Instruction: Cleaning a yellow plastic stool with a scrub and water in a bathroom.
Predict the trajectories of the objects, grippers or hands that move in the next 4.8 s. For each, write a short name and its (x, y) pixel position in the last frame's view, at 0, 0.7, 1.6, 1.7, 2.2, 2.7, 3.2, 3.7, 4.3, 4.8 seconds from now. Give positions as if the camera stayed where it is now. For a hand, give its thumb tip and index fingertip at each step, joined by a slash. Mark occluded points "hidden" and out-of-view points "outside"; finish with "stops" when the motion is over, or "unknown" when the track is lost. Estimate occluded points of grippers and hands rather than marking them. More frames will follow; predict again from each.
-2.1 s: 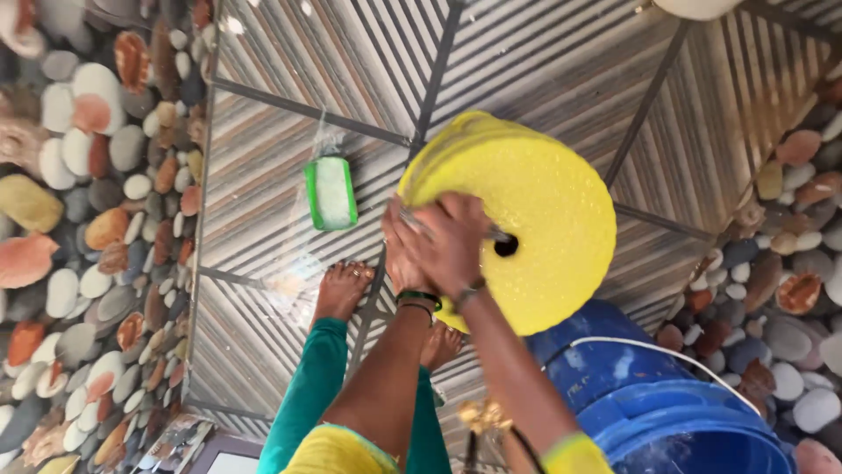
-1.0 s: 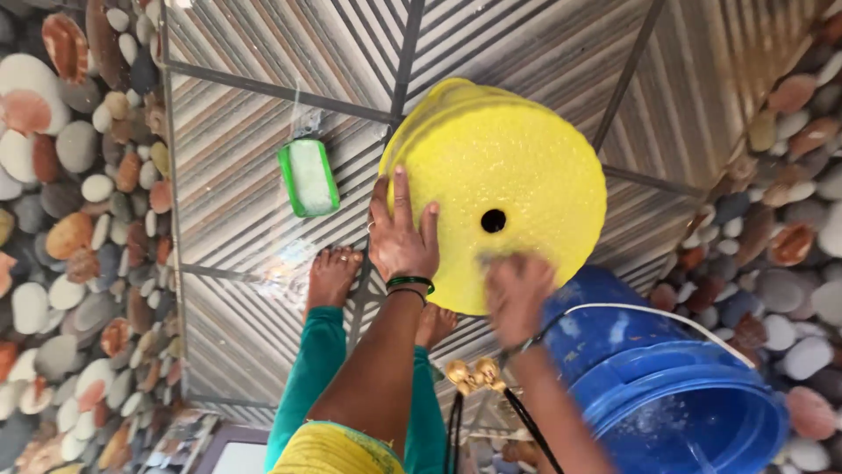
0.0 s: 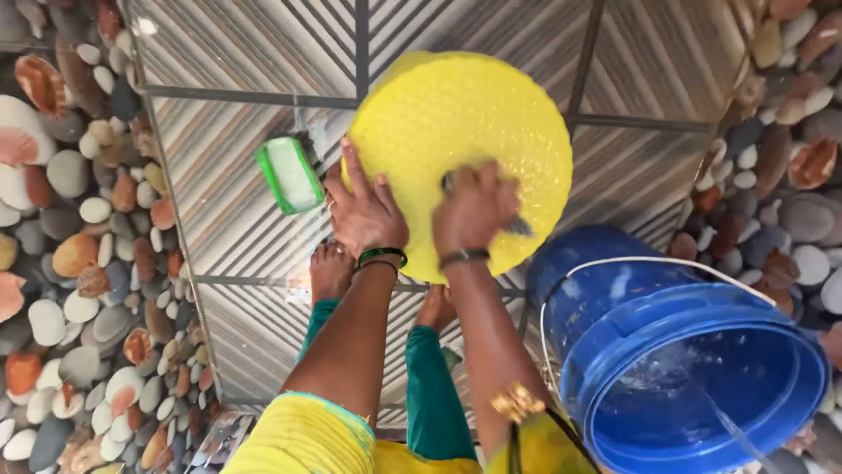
yellow plastic stool: (460, 169) (460, 169) (460, 169) (460, 169) (460, 169) (456, 177) (447, 161) (416, 182) (478, 200) (542, 183)
steel wool scrubber: (487, 204) (497, 197) (502, 195) (492, 163) (485, 276) (533, 297) (500, 334) (531, 275) (559, 249) (525, 213)
left hand: (375, 181)/(334, 144) (388, 181)/(351, 142) (392, 181)/(356, 144) (395, 183)/(359, 146) (416, 204)/(405, 169) (502, 222)/(462, 192) (404, 210)/(382, 214) (366, 244)/(347, 220) (475, 174)/(474, 67) (454, 196)/(454, 171)
right hand: (456, 200)/(454, 189) (456, 214)/(449, 205) (457, 215)/(454, 209) (460, 212)/(460, 205) (485, 263)/(495, 258) (550, 277)/(539, 262) (487, 313)/(529, 263) (523, 239)/(524, 224) (561, 255)/(544, 229) (512, 210)/(534, 195)

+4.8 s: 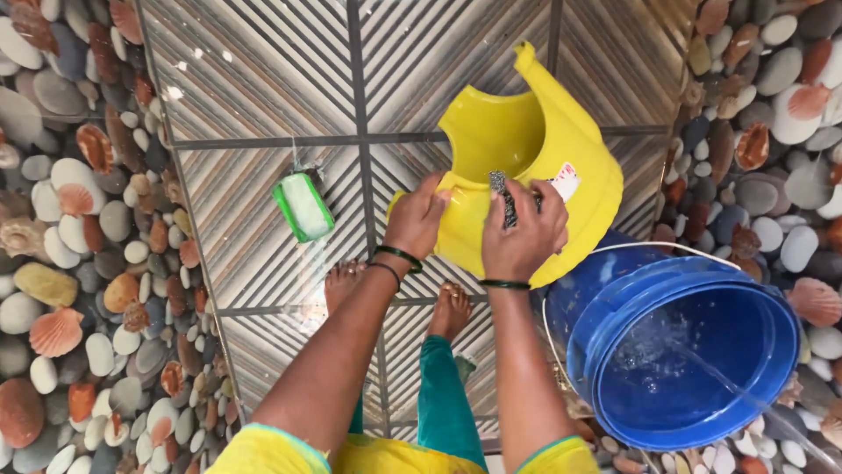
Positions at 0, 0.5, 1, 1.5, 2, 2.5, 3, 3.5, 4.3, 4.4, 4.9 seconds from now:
yellow plastic stool: (520, 178) (532, 153) (530, 159) (539, 162) (540, 167) (535, 161) (521, 156) (520, 155) (512, 156) stops
steel wool scrubber: (507, 200) (466, 214) (521, 216) (509, 236) (496, 234) (500, 227) (486, 223) (480, 205) (478, 222) (478, 232) (479, 212)
left hand: (450, 195)/(448, 177) (456, 212)/(466, 203) (468, 219)/(478, 217) (465, 224)/(475, 213) (463, 218)/(470, 213) (463, 213)/(470, 214) (471, 236)/(471, 213) (474, 237)/(470, 227) (468, 234)/(464, 224) (465, 230)/(462, 219) (464, 236)/(461, 214)
right hand: (497, 199)/(511, 185) (461, 214)/(464, 205) (501, 210)/(503, 208) (484, 226)/(482, 222) (479, 222)/(478, 223) (484, 215)/(483, 217) (477, 208)/(483, 205) (464, 201)/(469, 195) (456, 211)/(462, 212) (455, 221)/(462, 222) (452, 205)/(460, 206)

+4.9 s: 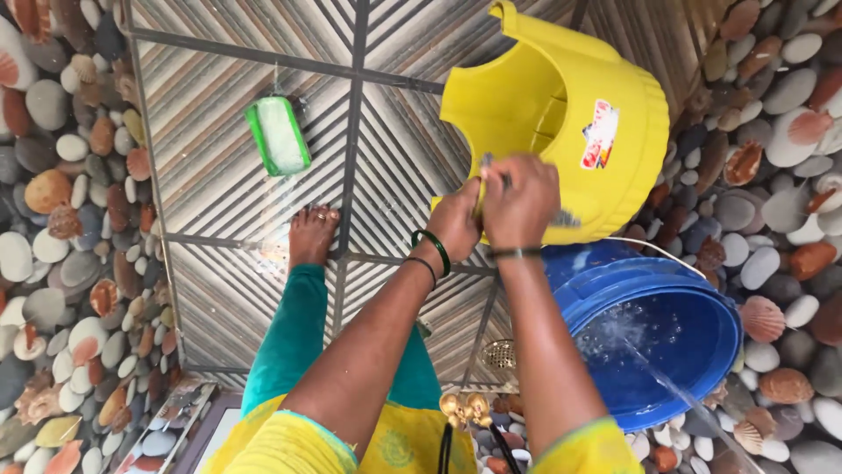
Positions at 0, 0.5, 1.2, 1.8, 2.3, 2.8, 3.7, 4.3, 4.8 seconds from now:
yellow plastic stool: (555, 132) (546, 136) (562, 142) (528, 173) (506, 173) (514, 170) (515, 161) (518, 147) (513, 150)
steel wool scrubber: (513, 188) (520, 192) (574, 183) (528, 227) (509, 222) (491, 174) (541, 195) (499, 167) (501, 165)
left hand: (483, 211)/(483, 187) (487, 220)/(486, 206) (490, 224)/(486, 194) (494, 234)/(496, 213) (447, 185)/(458, 177) (418, 158)/(429, 155) (435, 171)/(442, 173) (430, 149)/(438, 155) (427, 156)/(437, 165)
right hand: (483, 174)/(493, 177) (516, 151)/(521, 151) (547, 180)/(549, 182) (513, 198)/(518, 201) (479, 210)/(481, 209) (448, 177)/(445, 182) (466, 186)/(469, 188) (436, 188)/(436, 183) (446, 184)/(443, 186)

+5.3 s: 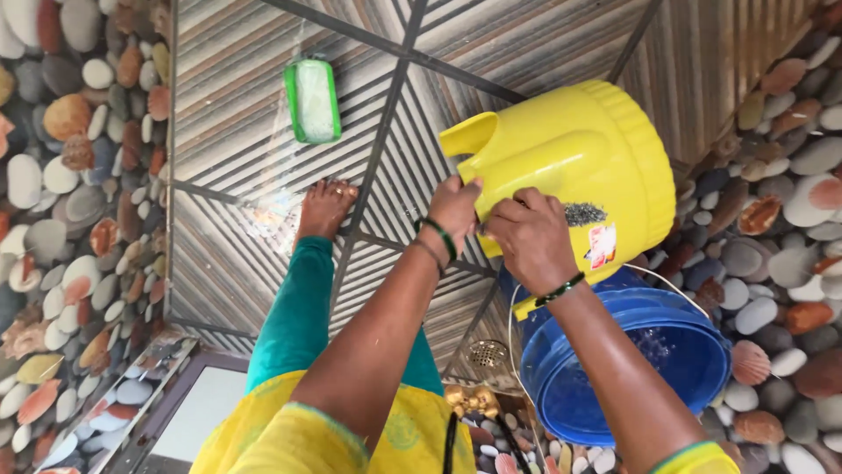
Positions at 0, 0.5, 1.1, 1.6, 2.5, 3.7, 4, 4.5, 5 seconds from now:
yellow plastic stool: (566, 184) (558, 172) (516, 197) (506, 134) (531, 185) (514, 199) (512, 126) (530, 165) (518, 173)
steel wool scrubber: (563, 215) (541, 165) (555, 239) (530, 212) (559, 213) (539, 209) (531, 208) (516, 207) (522, 206)
left hand: (476, 177)/(481, 183) (485, 212)/(488, 203) (509, 223)/(515, 224) (439, 170)/(443, 156) (454, 169)/(467, 171) (494, 236)/(499, 221) (456, 245)/(457, 221) (477, 155)/(486, 152) (470, 192)/(483, 170)
right hand: (500, 225)/(497, 225) (480, 174)/(478, 182) (528, 222)/(529, 214) (507, 202)/(511, 192) (537, 196)/(541, 194) (523, 182)/(527, 176) (517, 185)/(527, 177) (490, 191)/(496, 185) (492, 192)/(495, 188)

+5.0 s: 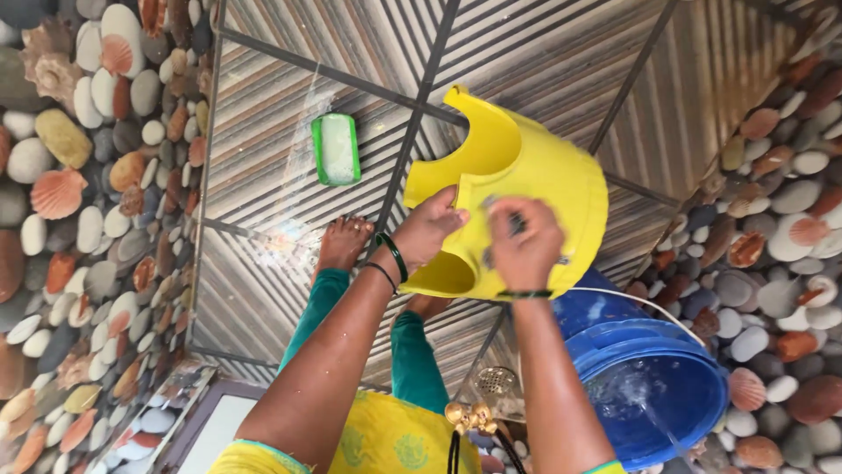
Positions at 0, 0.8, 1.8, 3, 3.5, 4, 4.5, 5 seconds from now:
yellow plastic stool: (510, 200) (510, 202) (520, 210) (469, 242) (472, 250) (471, 254) stops
steel wool scrubber: (513, 228) (516, 245) (516, 230) (478, 277) (489, 214) (491, 219) (474, 233) (478, 226)
left hand: (468, 217)/(479, 198) (461, 241)/(452, 203) (455, 246)/(455, 231) (444, 267)/(437, 252) (444, 277)/(447, 246) (432, 183)/(431, 198) (424, 199)/(435, 205) (426, 199)/(434, 207)
right hand: (487, 215)/(489, 211) (479, 218)/(479, 218) (458, 212)/(460, 214) (465, 252)/(468, 256) (436, 214)/(436, 217) (437, 208)/(437, 208) (443, 214)/(446, 208) (446, 207)/(445, 210)

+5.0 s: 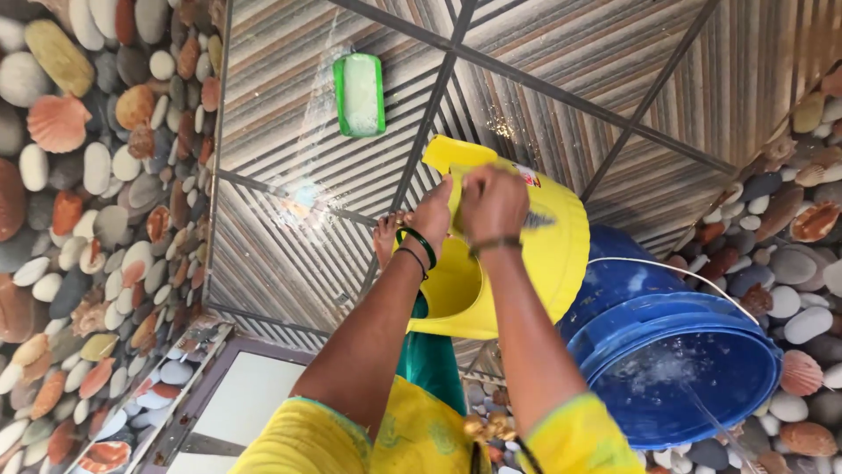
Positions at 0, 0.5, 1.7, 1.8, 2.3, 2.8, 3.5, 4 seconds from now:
steel wool scrubber: (507, 211) (491, 246) (483, 276) (484, 255) (490, 245) (482, 276) (496, 258) (494, 271)
left hand: (448, 179)/(456, 187) (460, 185)/(479, 188) (432, 163)/(484, 178) (432, 163)/(482, 179) (434, 179)/(474, 195) (434, 184)/(487, 202) (424, 172)/(491, 196) (439, 164)/(493, 200)
right hand: (471, 189)/(470, 193) (465, 218)/(469, 216) (467, 255)/(467, 257) (472, 232)/(476, 233) (464, 221)/(467, 224) (463, 245)/(471, 248) (457, 225)/(461, 227) (458, 241)/(462, 243)

